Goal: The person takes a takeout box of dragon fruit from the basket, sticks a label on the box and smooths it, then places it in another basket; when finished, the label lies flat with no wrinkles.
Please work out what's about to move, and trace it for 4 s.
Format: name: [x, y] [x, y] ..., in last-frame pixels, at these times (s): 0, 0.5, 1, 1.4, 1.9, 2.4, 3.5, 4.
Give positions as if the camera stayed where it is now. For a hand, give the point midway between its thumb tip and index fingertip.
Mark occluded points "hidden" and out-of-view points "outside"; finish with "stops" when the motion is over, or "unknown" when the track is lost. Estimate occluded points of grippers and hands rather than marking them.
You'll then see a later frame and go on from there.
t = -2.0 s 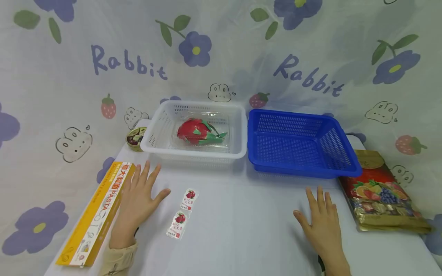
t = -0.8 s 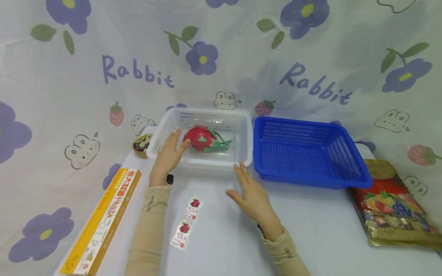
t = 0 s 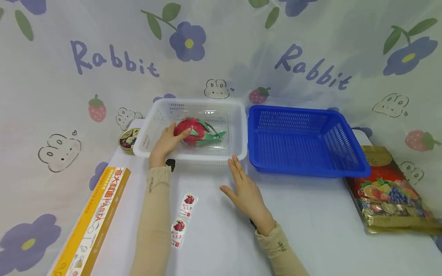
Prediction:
clear plastic takeout box of dragon fruit: [201, 130] [202, 129] [202, 123] [200, 126] [192, 119] [189, 113] [222, 148] [229, 176]
left hand: [176, 125] [178, 134] [180, 127] [178, 124] [170, 121] [164, 120] [191, 162] [200, 198]
right hand: [221, 175] [220, 174] [219, 174] [219, 174] [218, 174] [219, 172] [259, 167] [275, 173]

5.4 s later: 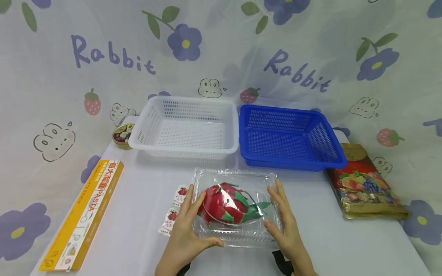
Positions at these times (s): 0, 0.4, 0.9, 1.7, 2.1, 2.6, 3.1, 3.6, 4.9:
dragon fruit label sticker: [181, 196] [181, 196] [181, 196] [181, 196] [181, 196] [182, 196] [191, 197] [185, 180] [259, 206]
label backing strip with a second sticker: [175, 209] [175, 209] [175, 209] [175, 209] [175, 209] [177, 208] [184, 207] [181, 198] [245, 217]
left hand: [211, 221] [212, 222] [213, 225] [188, 209] [163, 212] [164, 225] [166, 218] [171, 210] [239, 232]
right hand: [263, 208] [260, 208] [257, 210] [258, 209] [258, 209] [258, 210] [258, 210] [259, 209] [251, 223]

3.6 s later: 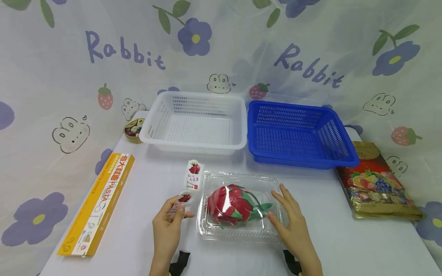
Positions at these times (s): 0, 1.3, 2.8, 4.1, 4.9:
dragon fruit label sticker: [193, 175] [268, 202] [269, 202] [255, 191] [241, 197]
label backing strip with a second sticker: [189, 192] [253, 213] [241, 210] [188, 207] [188, 207]
left hand: [180, 203] [246, 227] [223, 224] [167, 198] [228, 210]
right hand: [266, 205] [258, 219] [273, 209] [254, 213] [242, 221]

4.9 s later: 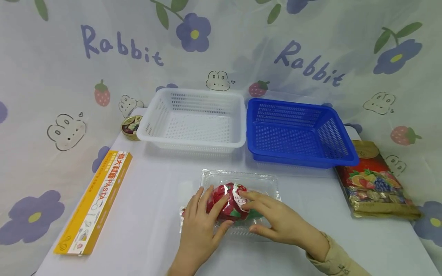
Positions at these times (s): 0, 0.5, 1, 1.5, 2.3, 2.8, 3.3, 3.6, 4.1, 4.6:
left hand: [227, 210] [238, 220] [235, 227] [234, 228] [238, 199] [233, 197] [223, 201] [214, 199] stops
right hand: [241, 221] [239, 224] [240, 225] [248, 218] [238, 201] [241, 199] [255, 202] [264, 207] [264, 210] [260, 216]

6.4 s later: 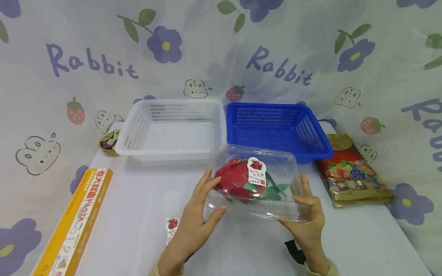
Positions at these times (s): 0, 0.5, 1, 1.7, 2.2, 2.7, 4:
clear plastic takeout box of dragon fruit: [257, 182] [267, 173] [274, 163] [278, 143] [275, 126] [272, 122] [266, 125]
dragon fruit label sticker: [257, 171] [268, 161] [276, 151] [278, 132] [275, 115] [272, 112] [264, 117]
left hand: [219, 194] [223, 186] [229, 173] [233, 169] [237, 167] [239, 160] [239, 159]
right hand: [282, 209] [292, 198] [298, 189] [303, 165] [297, 141] [292, 135] [284, 133]

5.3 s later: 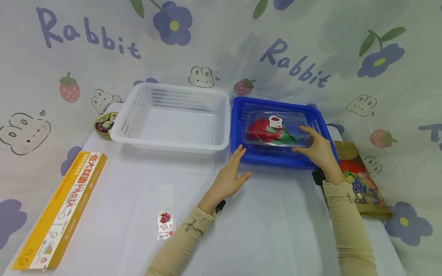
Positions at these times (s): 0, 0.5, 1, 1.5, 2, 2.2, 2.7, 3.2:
right hand: [296, 137] [298, 141] [299, 143] [297, 143] [298, 145] [298, 145] [302, 148] [303, 148]

